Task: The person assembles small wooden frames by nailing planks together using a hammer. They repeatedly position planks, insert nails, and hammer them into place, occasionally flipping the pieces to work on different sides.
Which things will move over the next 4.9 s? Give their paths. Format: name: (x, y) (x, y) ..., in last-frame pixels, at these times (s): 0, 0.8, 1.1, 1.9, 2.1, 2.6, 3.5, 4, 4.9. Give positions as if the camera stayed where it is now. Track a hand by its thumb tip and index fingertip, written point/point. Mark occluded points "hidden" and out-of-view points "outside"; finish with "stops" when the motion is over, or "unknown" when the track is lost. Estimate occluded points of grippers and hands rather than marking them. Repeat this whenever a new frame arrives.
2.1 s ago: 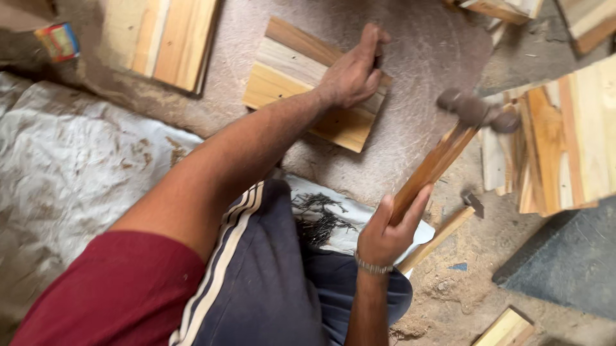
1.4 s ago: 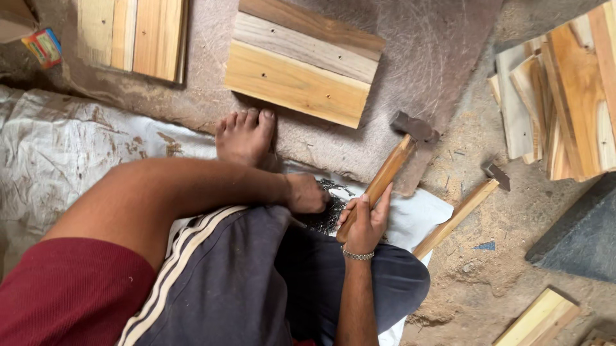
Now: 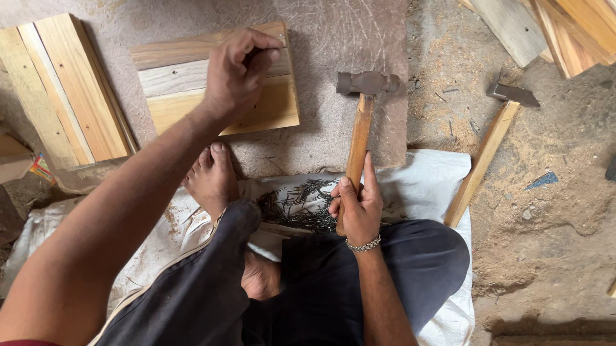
ball-peen hammer with wooden handle: (361, 133) (363, 105) (340, 77) outside (421, 41) (614, 191) (374, 143) (358, 144) (361, 147)
left hand: (277, 48)/(274, 52) (296, 52)/(296, 36) (300, 53)/outside (277, 45)/outside (277, 41)/outside (279, 38)/outside (325, 215)/(328, 201) (304, 224)/(318, 206) (283, 80)/(284, 80)
right hand: (345, 179)/(367, 153) (353, 176)/(377, 135) (337, 159)/(352, 115) (371, 136)/(418, 82) (351, 137)/(382, 93) (490, 171)/(612, 189) (355, 182)/(385, 152) (345, 178)/(371, 158) (347, 171)/(363, 157)

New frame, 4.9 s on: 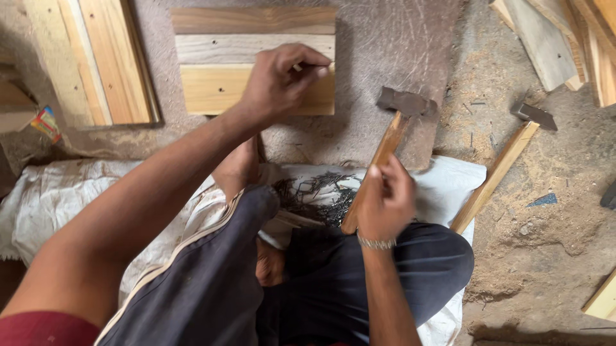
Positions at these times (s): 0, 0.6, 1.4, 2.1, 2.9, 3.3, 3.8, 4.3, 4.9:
ball-peen hammer with wooden handle: (388, 146) (392, 152) (367, 115) (495, 65) outside (431, 136) (391, 161) (382, 159) (382, 159)
wooden frame with brown, white and yellow striped panel: (255, 61) (255, 61) (255, 61) (252, 52) (254, 53) (256, 53) (272, 54) (287, 56) (256, 64)
left hand: (323, 68)/(324, 68) (332, 70)/(334, 67) (342, 76)/(335, 15) (330, 68)/outside (325, 50)/(324, 6) (333, 50)/(327, 9) unknown
right hand: (370, 168)/(388, 156) (380, 191)/(374, 172) (361, 184)/(387, 149) (415, 189)/(464, 156) (576, 262)/outside (384, 190)/(431, 168) (374, 187)/(405, 169) (329, 108)/(326, 110) (341, 106)/(339, 111)

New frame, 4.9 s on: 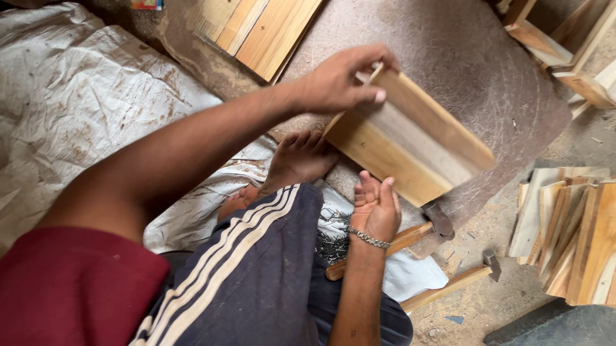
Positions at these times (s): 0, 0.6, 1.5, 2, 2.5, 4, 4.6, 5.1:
ball-peen hammer with wooden handle: (404, 239) (396, 244) (544, 258) (472, 185) (480, 186) (394, 239) (383, 240) (383, 240)
wooden frame with brown, white and yellow striped panel: (409, 135) (414, 167) (467, 139) (473, 137) (482, 119) (441, 62) (452, 87) (433, 100)
left hand: (384, 97)/(392, 74) (370, 162)/(387, 121) (420, 139)/(436, 105) (425, 140)/(445, 106) (426, 130)/(441, 95) (402, 56)/(387, 41) (355, 94)/(388, 103) (364, 92)/(346, 44)
right hand: (394, 178)/(384, 178) (370, 251)/(378, 250) (413, 258)/(481, 260) (412, 248)/(454, 224) (408, 232)/(459, 223) (377, 251)/(403, 242) (373, 164)/(395, 156) (401, 193)/(430, 184)

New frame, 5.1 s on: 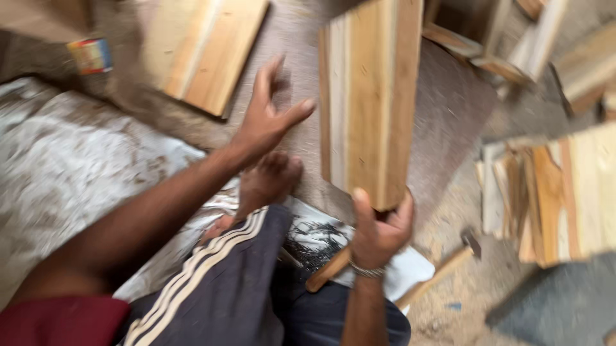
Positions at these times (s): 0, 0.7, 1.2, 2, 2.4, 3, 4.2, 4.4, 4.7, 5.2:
ball-peen hammer with wooden handle: (339, 262) (339, 262) (339, 262) (339, 262) (339, 262) (339, 262) (377, 239) (412, 204) (393, 163) (394, 159)
wooden frame with brown, white and yellow striped panel: (369, 104) (328, 127) stops
left hand: (310, 108)/(287, 69) (300, 98)/(278, 95) (294, 116)/(263, 112) (303, 213)/(313, 189) (303, 203)/(311, 182) (369, 117)/(370, 114) (375, 110)/(384, 105) (375, 113)/(389, 77) (377, 111)/(389, 60) (376, 111)/(389, 61)
right hand: (362, 192)/(387, 179) (383, 152)/(383, 143) (381, 138)/(386, 138) (377, 133)/(384, 122) (375, 134)/(379, 118) (374, 134)/(381, 122) (353, 259)/(360, 241) (372, 243)/(410, 226) (372, 202)/(405, 178) (370, 199)/(402, 172)

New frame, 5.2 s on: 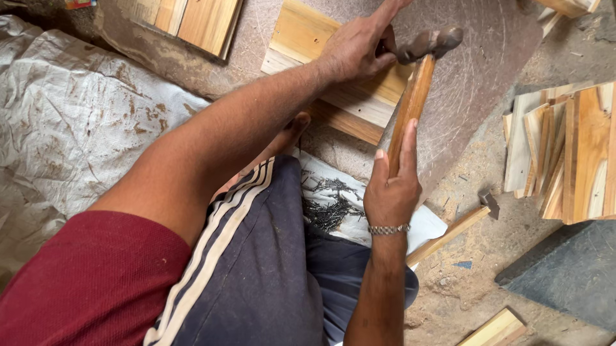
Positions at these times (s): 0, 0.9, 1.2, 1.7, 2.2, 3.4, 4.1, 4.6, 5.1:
ball-peen hammer with wooden handle: (414, 98) (602, 280) (447, 95) (397, 187) (393, 191) (370, 198) (395, 199) (369, 81) (366, 47)
wooden frame with brown, white and yellow striped panel: (339, 72) (337, 69) (337, 69) (325, 70) stops
left hand: (394, 53)/outside (386, 34)/outside (387, 32)/outside (390, 56)/(404, 22) (314, 159)/(315, 115) (329, 3)/outside (328, 10)/(329, 8) (326, 17)/outside (324, 13)/outside
right hand: (383, 151)/(421, 119) (551, 229)/(540, 197) (390, 147)/(420, 141) (368, 204)/(370, 200) (365, 200)/(377, 203) (366, 67)/(385, 48) (379, 217)/(376, 200) (350, 161)/(385, 130) (358, 133)/(384, 97)

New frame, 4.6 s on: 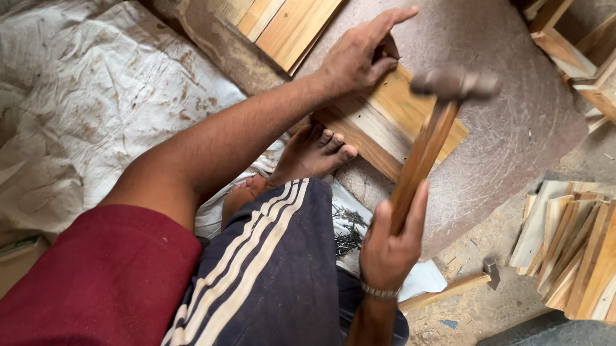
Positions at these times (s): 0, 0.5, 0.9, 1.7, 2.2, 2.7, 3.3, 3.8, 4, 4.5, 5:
ball-peen hammer with wooden handle: (431, 142) (440, 111) (434, 99) (461, 133) (412, 233) (396, 220) (420, 229) (420, 229) (420, 229) (411, 231) (458, 219)
left hand: (394, 62)/(413, 9) (392, 58)/outside (374, 49)/outside (374, 47)/(390, 12) (335, 237)/(342, 230) (305, 223)/(305, 223) (381, 149)/(380, 146) (417, 133)/(416, 132) (426, 131)/(431, 133) (424, 123)/(429, 127) (428, 135)/(456, 121)
right hand: (385, 208)/(427, 187) (401, 183)/(436, 158) (404, 165)/(440, 142) (402, 187)/(448, 174) (380, 252)/(405, 243) (364, 236)/(385, 230) (414, 183)/(422, 175) (414, 165)/(430, 161) (391, 227)/(411, 227) (380, 253)/(377, 232) (399, 251)/(435, 244)

